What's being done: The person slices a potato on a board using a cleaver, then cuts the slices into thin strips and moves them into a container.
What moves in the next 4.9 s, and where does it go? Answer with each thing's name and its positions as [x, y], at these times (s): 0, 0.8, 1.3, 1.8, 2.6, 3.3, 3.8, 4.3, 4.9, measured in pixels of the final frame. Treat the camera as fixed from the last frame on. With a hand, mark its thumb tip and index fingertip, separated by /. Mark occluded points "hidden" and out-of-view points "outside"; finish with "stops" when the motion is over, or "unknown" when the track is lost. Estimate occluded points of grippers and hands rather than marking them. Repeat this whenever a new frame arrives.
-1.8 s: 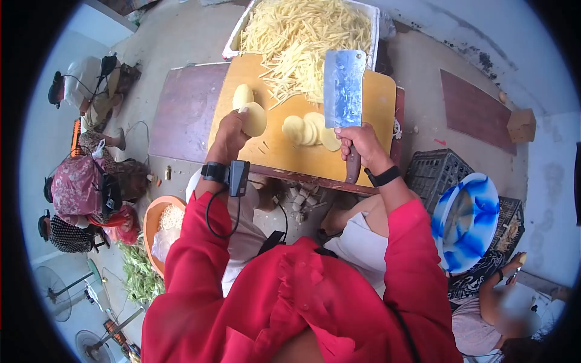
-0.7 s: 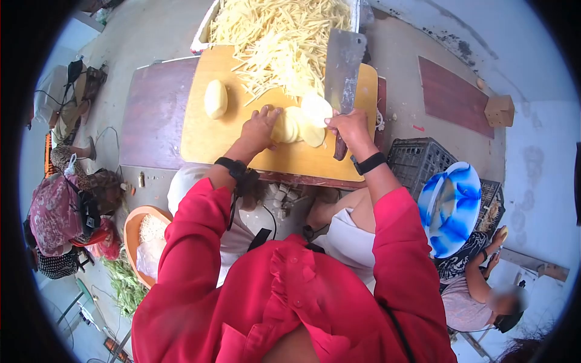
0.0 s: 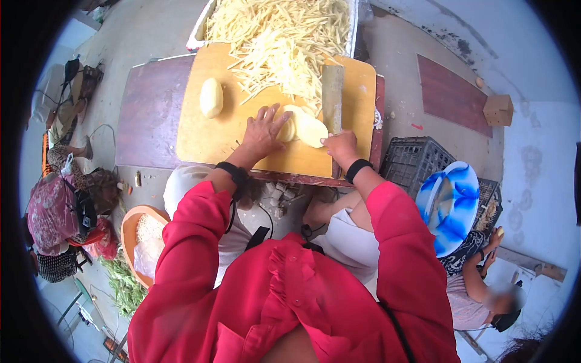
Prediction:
steel cleaver with wooden handle: [332, 103] [319, 99] [325, 89] [297, 91] [331, 96] [306, 94] [303, 91] [296, 94] [317, 99]
large oval potato slice: [312, 132] [302, 133] [306, 126] [289, 124] hidden hidden hidden hidden hidden
row of overlapping potato slices: [290, 126] [280, 126] [278, 129] [270, 132] [275, 127] [270, 127] [271, 127] [265, 131] [274, 128]
left hand: [281, 145]/[289, 114] [280, 143]/[278, 118] [274, 143]/[274, 122] [274, 150]/[270, 121] [296, 145]/[289, 104] [294, 140]/[281, 105] [292, 144]/[279, 104] [296, 141]/[284, 104] [307, 144]/[303, 105]
right hand: [320, 139]/[328, 141] [309, 138]/[317, 139] [315, 133]/[321, 132] [296, 130]/[301, 130] [313, 132]/[319, 129] [310, 128]/[314, 130] [304, 126]/[309, 129] [302, 130]/[305, 136] [334, 135]/[335, 134]

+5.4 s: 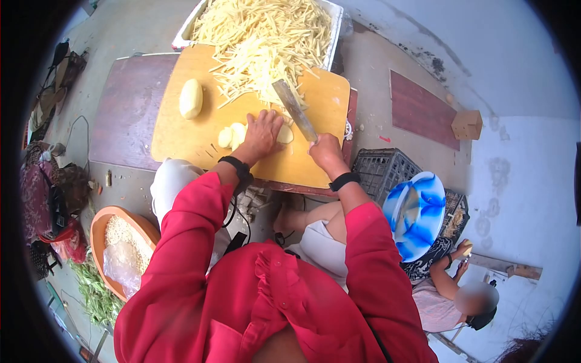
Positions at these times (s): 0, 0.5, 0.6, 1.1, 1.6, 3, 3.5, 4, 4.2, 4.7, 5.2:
steel cleaver with wooden handle: [295, 111] [304, 108] [300, 110] [289, 112] [283, 121] [318, 123] [315, 136] [328, 130] [316, 137] [307, 130] [308, 121]
left hand: [282, 146]/[280, 118] [284, 139]/[290, 127] [281, 138]/[287, 124] [272, 133]/[263, 109] [265, 152]/[249, 118] [267, 150]/[267, 106] [276, 149]/[280, 113] [277, 145]/[278, 117] [280, 144]/[281, 115] [281, 150]/[286, 122] [276, 143]/[277, 124]
right hand: [313, 144]/[313, 143] [321, 145]/[318, 144] [319, 144]/[317, 144] [307, 147]/[306, 146] [302, 152]/[304, 151] [340, 154]/[342, 143] [343, 168]/[347, 159] [345, 166]/[349, 161] [335, 169]/[341, 166] [320, 165]/[326, 162] [319, 159]/[327, 157]

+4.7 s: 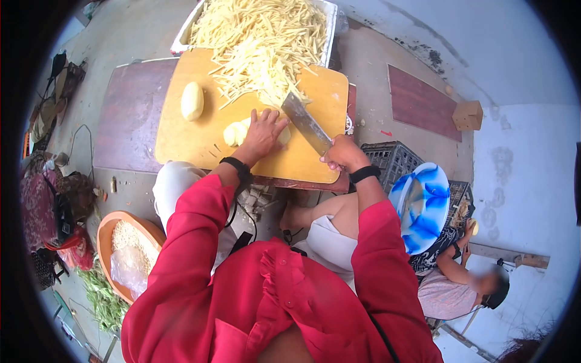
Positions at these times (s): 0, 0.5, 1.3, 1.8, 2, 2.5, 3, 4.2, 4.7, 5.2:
steel cleaver with wooden handle: [308, 125] [308, 116] [282, 125] [277, 118] [279, 113] [276, 114] [273, 116] [266, 121] [265, 114] [271, 123]
row of overlapping potato slices: [257, 132] [254, 132] [254, 131] [251, 133] [250, 133] [249, 132] [252, 128] [245, 129] stops
left hand: [283, 146]/[287, 119] [278, 140]/[278, 122] [268, 145]/[260, 116] [271, 149]/[265, 109] [275, 146]/[267, 109] [272, 137]/[268, 112] [256, 134]/[253, 120] [263, 136]/[263, 125] stops
right hand: [323, 159]/[328, 156] [321, 153]/[328, 152] [298, 156]/[300, 156] [289, 153]/[291, 155] [293, 143]/[294, 145] [293, 143]/[294, 143] [291, 145]/[293, 146] [288, 145]/[292, 145] [285, 135]/[288, 134] [291, 147]/[294, 149]

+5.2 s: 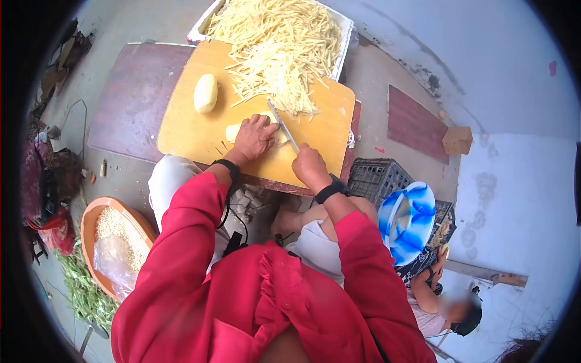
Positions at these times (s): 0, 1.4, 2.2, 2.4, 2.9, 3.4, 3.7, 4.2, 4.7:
steel cleaver with wooden handle: [284, 128] [277, 116] [284, 127] [276, 116] [284, 127] [278, 117] [283, 112] [283, 127] [282, 110]
right hand: [301, 155]/[302, 156] [292, 143]/[295, 143] [300, 155]/[301, 156] [291, 144]/[293, 143] [301, 156]/[302, 154] [292, 146]/[294, 146] [293, 138]/[296, 137] [298, 157]/[299, 158] [288, 138]/[290, 136]

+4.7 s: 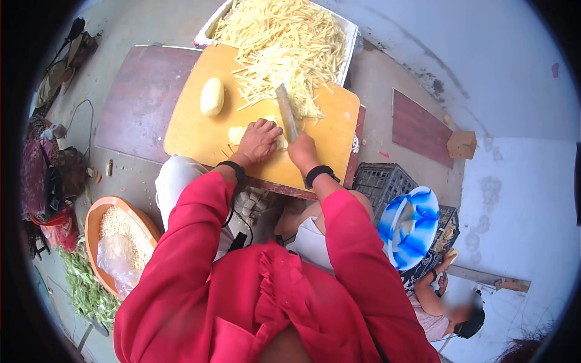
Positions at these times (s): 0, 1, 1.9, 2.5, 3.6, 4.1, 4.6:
steel cleaver with wooden handle: [287, 114] [284, 117] [280, 122] [285, 133] [285, 136] [276, 121] [282, 133]
right hand: [293, 142]/[295, 140] [293, 146]/[295, 145] [291, 151]/[293, 151] [300, 164]/[301, 160] [300, 166]/[301, 164] [286, 149]/[289, 150] [295, 163]/[298, 160]

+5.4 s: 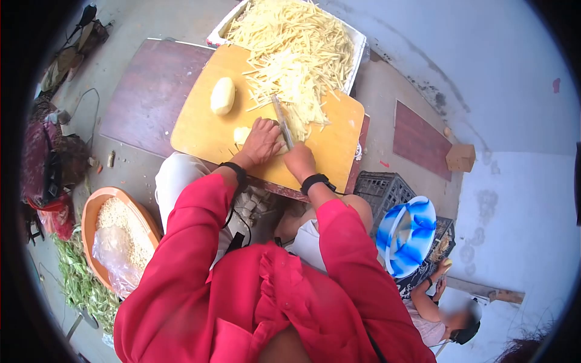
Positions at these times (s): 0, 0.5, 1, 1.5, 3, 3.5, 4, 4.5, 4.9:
steel cleaver with wooden handle: [283, 123] [285, 122] [285, 124] [287, 137] [289, 118] [285, 139] [285, 117] [288, 133] [282, 129]
left hand: [279, 141]/[279, 131] [269, 141]/[266, 130] [280, 150]/[279, 140] [281, 149]/[280, 137] stops
right hand: [291, 150]/[295, 151] [293, 150]/[296, 149] [291, 150]/[296, 149] [298, 166]/[302, 165] [291, 145]/[294, 144] [295, 171]/[298, 169] [287, 145]/[288, 146] [293, 165]/[295, 164] [289, 159]/[290, 161]

